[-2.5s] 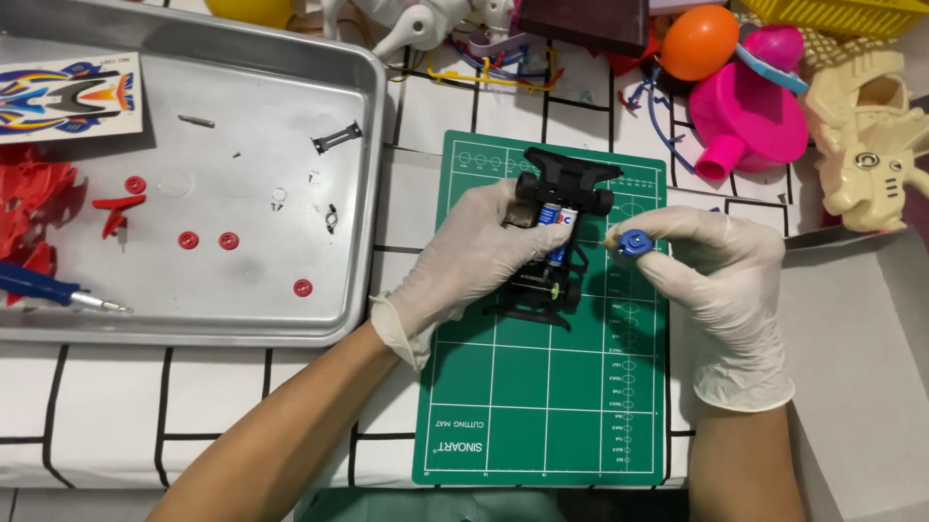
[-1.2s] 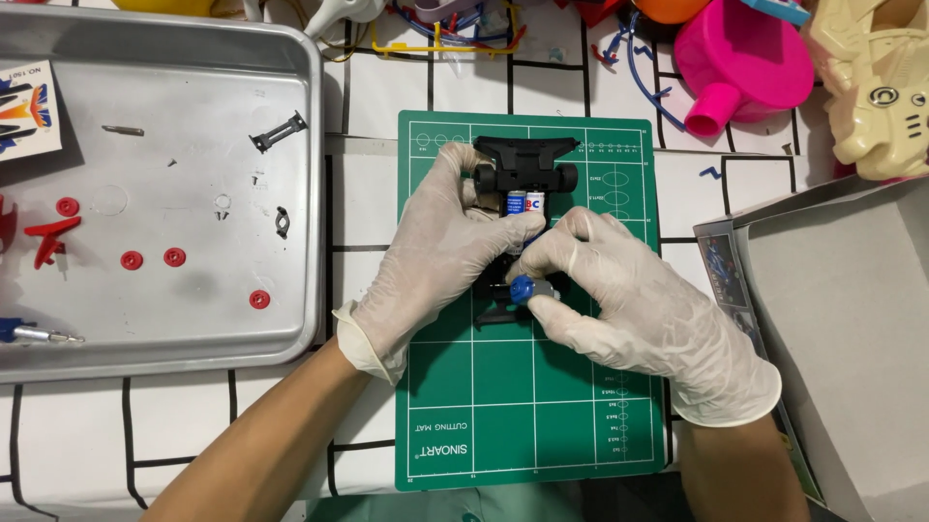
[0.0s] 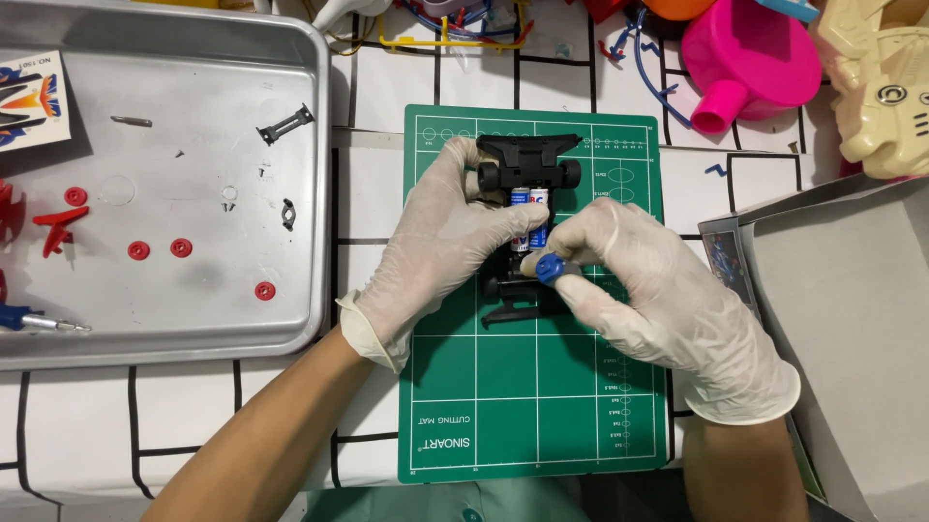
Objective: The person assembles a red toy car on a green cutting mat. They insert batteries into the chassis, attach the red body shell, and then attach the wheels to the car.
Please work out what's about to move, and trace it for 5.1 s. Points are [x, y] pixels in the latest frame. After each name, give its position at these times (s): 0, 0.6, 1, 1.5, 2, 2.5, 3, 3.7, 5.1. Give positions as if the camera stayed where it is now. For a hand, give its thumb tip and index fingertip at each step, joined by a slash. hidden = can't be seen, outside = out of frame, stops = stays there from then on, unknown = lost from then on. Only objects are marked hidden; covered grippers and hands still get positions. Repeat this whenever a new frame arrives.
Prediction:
black toy car chassis with batteries: [528, 229] [538, 242] [532, 255] [536, 218] stops
small motor with blue end cap: [549, 267] [588, 229] [632, 274] [675, 307] [660, 335] [643, 313] [641, 312] [640, 302] [645, 339]
left hand: [541, 211]/[509, 173] [556, 228]/[519, 187] [552, 242]/[490, 197] [605, 287]/[575, 217] [655, 337]/[673, 301] [618, 310]/[639, 294] [614, 317]/[633, 300] [625, 313]/[640, 249] [615, 366]/[637, 312]
right hand: [562, 280]/[554, 262] [596, 240]/[590, 211] [622, 277]/[606, 253] [675, 311]/[636, 282] [656, 312]/[638, 278] [638, 343]/[634, 267] [615, 326]/[644, 285] [621, 315]/[653, 274] [634, 363]/[643, 313]

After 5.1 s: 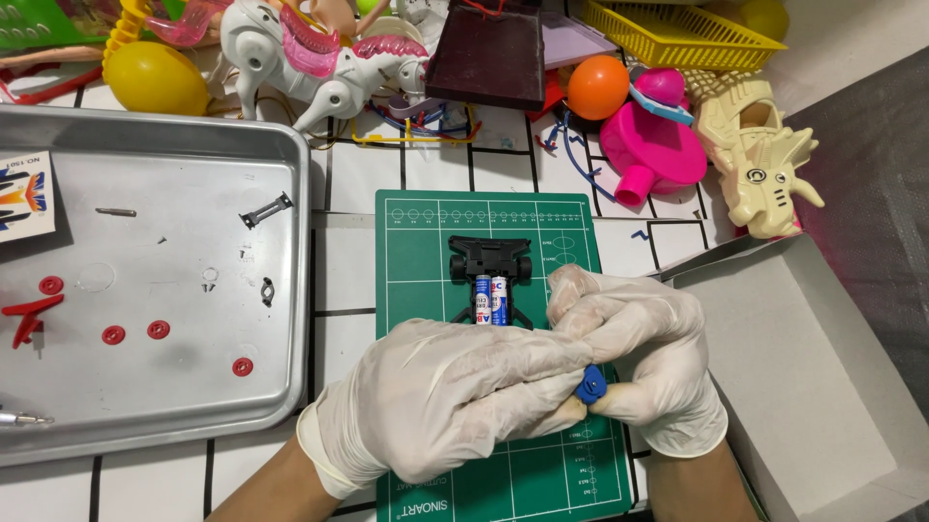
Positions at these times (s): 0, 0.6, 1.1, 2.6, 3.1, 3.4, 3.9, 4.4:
small motor with blue end cap: [589, 384] [596, 385] [595, 388] [564, 351] [593, 335] [592, 334] [590, 340] [585, 333]
left hand: [569, 410]/[581, 362] [574, 421]/[587, 369] [568, 413]/[590, 379] [534, 341]/[547, 349] [566, 363]/[577, 313] [577, 356]/[582, 321] [579, 366]/[575, 309] [566, 353]/[575, 295]
right hand: [582, 406]/[585, 362] [598, 409]/[592, 360] [582, 409]/[590, 362] [540, 360]/[579, 327] [559, 345]/[601, 317] [558, 340]/[595, 315] [558, 352]/[602, 320] [565, 343]/[592, 304]

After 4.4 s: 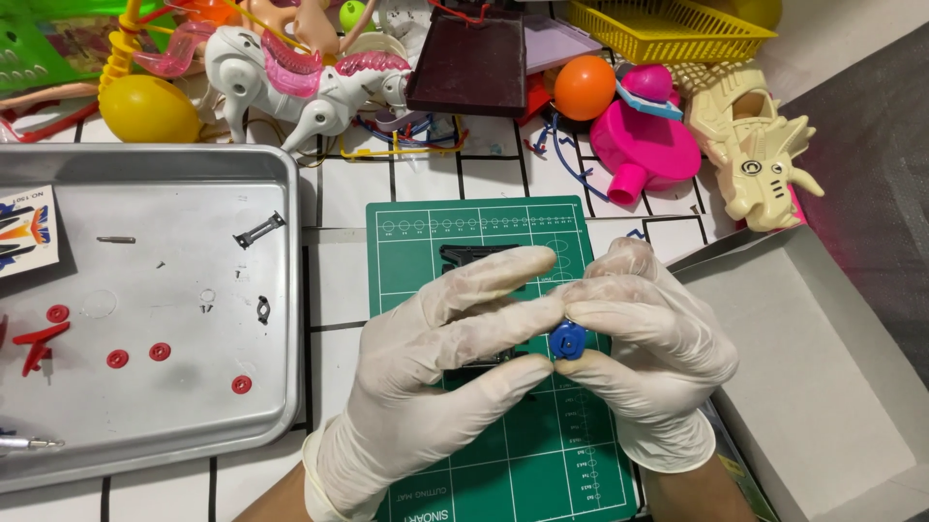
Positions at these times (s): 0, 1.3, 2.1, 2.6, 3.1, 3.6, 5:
small motor with blue end cap: [568, 339] [480, 355] [477, 358] [474, 360] [470, 360] hidden [487, 343]
left hand: [543, 362]/[547, 304] [485, 337]/[454, 333] [473, 342]/[446, 342] [470, 337]/[448, 341] [456, 337]/[449, 338] [495, 353]/[450, 333] [492, 346]/[450, 306]
right hand: [548, 350]/[572, 310] [481, 361]/[464, 341] [479, 361]/[468, 342] [475, 355]/[465, 343] [474, 354]/[469, 344] [487, 356]/[478, 346] [511, 323]/[521, 307]

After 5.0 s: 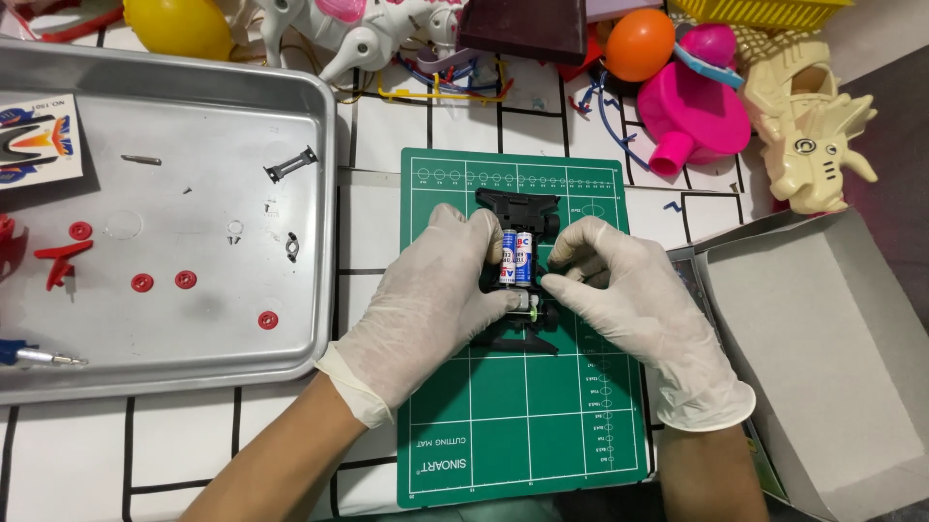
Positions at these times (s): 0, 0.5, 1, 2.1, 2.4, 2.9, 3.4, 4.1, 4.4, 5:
black toy car chassis with batteries: [515, 270] [524, 253] [540, 234] [561, 273] [556, 273] [556, 272] [557, 272] [584, 282] [575, 273] [571, 266]
small motor with blue end cap: [520, 302] hidden hidden [549, 321] [546, 319] [546, 320] [547, 319] [564, 334] [559, 326] [555, 320]
left hand: [524, 305]/[486, 261] [536, 289]/[496, 207] [591, 282]/[564, 225] [599, 294]/[582, 271] [594, 291]/[579, 268] [593, 292]/[577, 270] [592, 292]/[576, 272] [612, 310]/[601, 279] [606, 294]/[593, 268] [622, 293]/[603, 265]
right hand: [546, 284]/[558, 268] [556, 272]/[564, 240] [571, 255]/[605, 223] [573, 243]/[602, 169] [559, 240]/[598, 172] [559, 238]/[598, 175] [560, 238]/[600, 174] [591, 252]/[621, 165] [606, 232]/[617, 157] [613, 234]/[631, 153]

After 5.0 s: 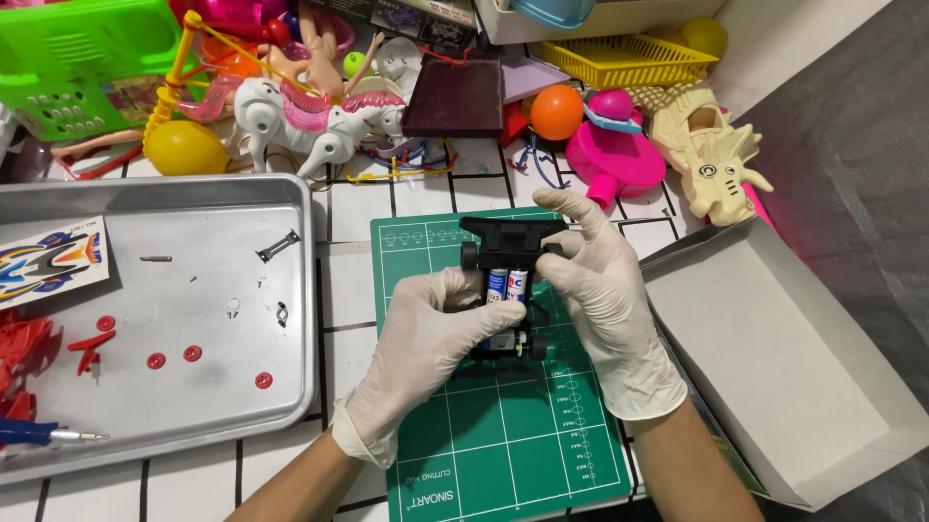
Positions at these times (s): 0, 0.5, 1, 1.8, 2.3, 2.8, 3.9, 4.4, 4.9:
black toy car chassis with batteries: [507, 293] [504, 299] [509, 301] [520, 302] [505, 292] [502, 299] [448, 240] [465, 275] [471, 282]
small motor with blue end cap: [501, 341] [499, 342] [502, 347] [507, 353] [498, 340] [500, 347] hidden [474, 302] [475, 309]
black plastic battery clip: [279, 245] [279, 245] [279, 245] [279, 245] [279, 245] [279, 245] [243, 266] [247, 238] [471, 267]
left hand: [544, 308]/[531, 288] [527, 313]/[519, 295] [540, 322]/[532, 299] [542, 324]/[534, 299] [538, 310]/[525, 286] [528, 309]/[514, 298] [466, 260]/[469, 274] [443, 218]/[461, 244] [432, 237]/[467, 267]
right hand: [535, 262]/[544, 197] [503, 281]/[526, 200] [503, 283]/[528, 204] [535, 280]/[539, 195] [512, 269]/[528, 190] [505, 267]/[523, 196] [268, 284]/[244, 262] [259, 239]/[218, 223] [491, 270]/[490, 242]

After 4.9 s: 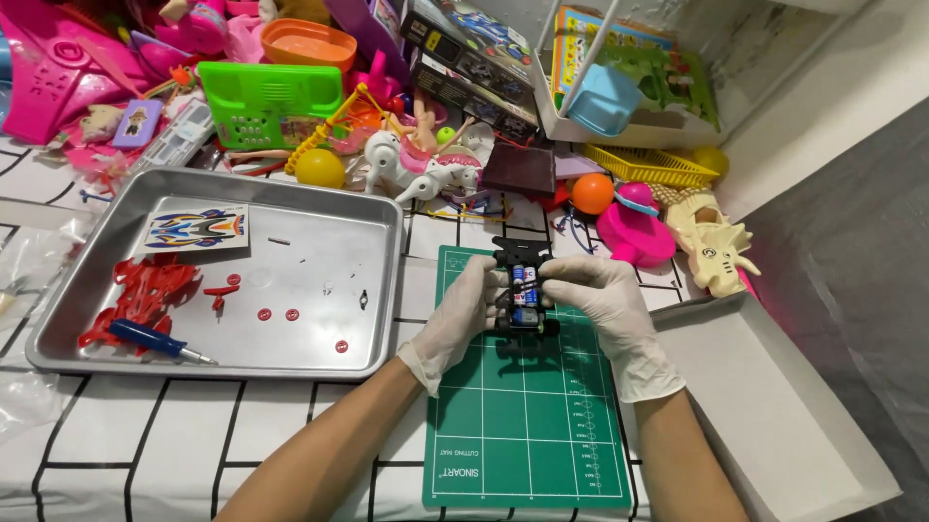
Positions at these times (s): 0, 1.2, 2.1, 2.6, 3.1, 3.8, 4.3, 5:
small motor with blue end cap: [524, 316] [525, 316] [522, 321] [520, 321] [520, 319] [525, 329] [529, 336] [530, 338]
left hand: [502, 254]/[522, 284] [549, 278]/[540, 293] [551, 280]/[536, 285] [546, 279]/[528, 289] [549, 276]/[535, 281] [569, 297]/[554, 296] stops
right hand: [540, 289]/[542, 268] [538, 291]/[543, 269] [542, 294]/[540, 275] [550, 290]/[553, 273] [538, 292]/[542, 270] [556, 276]/[561, 246] [544, 282]/[562, 247] [541, 281]/[559, 247]

